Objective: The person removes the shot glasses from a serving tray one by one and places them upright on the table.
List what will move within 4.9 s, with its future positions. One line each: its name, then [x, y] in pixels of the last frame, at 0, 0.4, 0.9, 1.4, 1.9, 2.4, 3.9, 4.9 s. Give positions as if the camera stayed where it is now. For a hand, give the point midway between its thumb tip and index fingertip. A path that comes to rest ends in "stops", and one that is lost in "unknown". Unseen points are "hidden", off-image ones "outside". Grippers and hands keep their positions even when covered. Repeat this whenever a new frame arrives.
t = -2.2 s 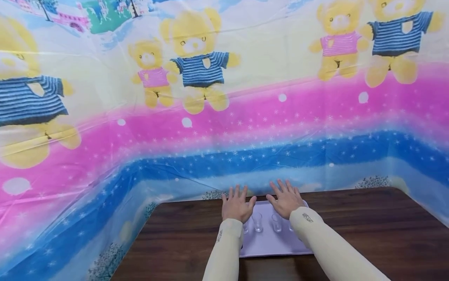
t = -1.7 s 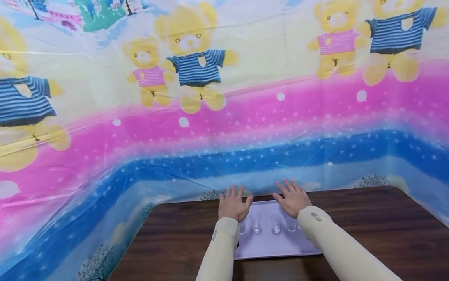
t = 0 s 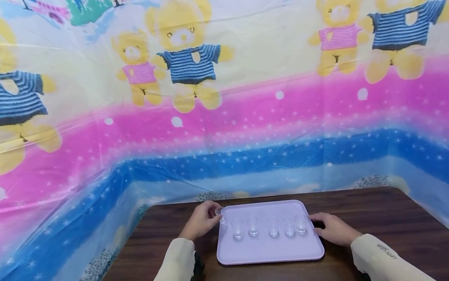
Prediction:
clear shot glass: [221, 216] [211, 213] stops
clear shot glass: [237, 230] [237, 230] [237, 230] [237, 230] [237, 230] [237, 230] [208, 224] [209, 219]
left hand: [217, 209] [208, 206] [208, 206] [212, 201] [224, 216] [231, 221] [204, 214] [209, 207]

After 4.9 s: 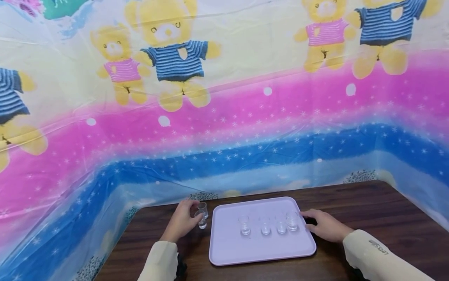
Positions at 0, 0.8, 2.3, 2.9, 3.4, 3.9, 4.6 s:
clear shot glass: [245, 226] [245, 226] [235, 224] [205, 226] [199, 230] stops
left hand: [200, 206] [227, 213] [230, 214] [202, 216] [195, 219] [195, 220] [199, 215]

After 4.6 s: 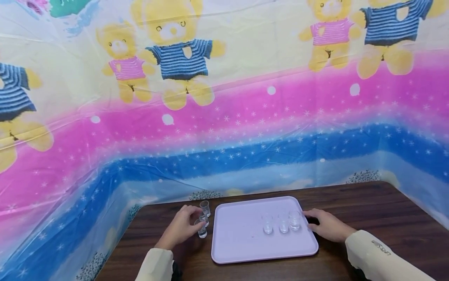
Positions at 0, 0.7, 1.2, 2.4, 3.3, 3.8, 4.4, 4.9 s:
clear shot glass: [268, 226] [268, 226] [268, 226] [268, 225] [237, 224] [218, 229] [199, 236] [198, 240]
left hand: [202, 213] [224, 211] [244, 210] [262, 216] [232, 214] [213, 219] [195, 228] [195, 230]

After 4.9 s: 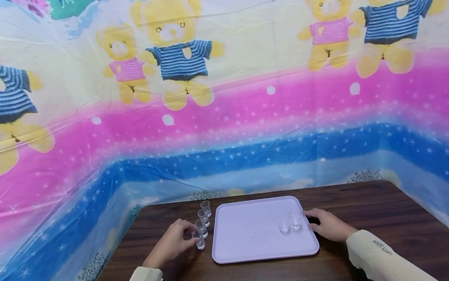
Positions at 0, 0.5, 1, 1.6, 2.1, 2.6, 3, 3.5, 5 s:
clear shot glass: [284, 225] [284, 225] [284, 225] [284, 225] [284, 225] [284, 225] [277, 225] [256, 224] [198, 246]
left hand: [196, 230] [202, 222] [231, 216] [262, 216] [277, 215] [278, 216] [271, 214] [251, 215] [194, 237]

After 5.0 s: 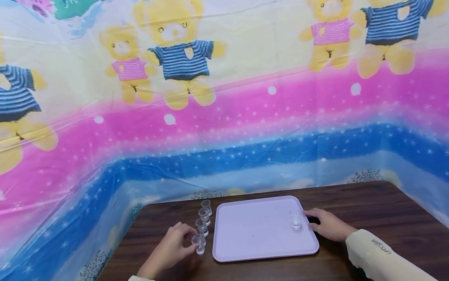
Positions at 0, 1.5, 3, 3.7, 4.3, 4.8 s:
clear shot glass: [296, 221] [296, 221] [295, 220] [282, 220] [246, 224] [215, 241]
left hand: [195, 236] [225, 222] [291, 211] [278, 211] [241, 216] [210, 233]

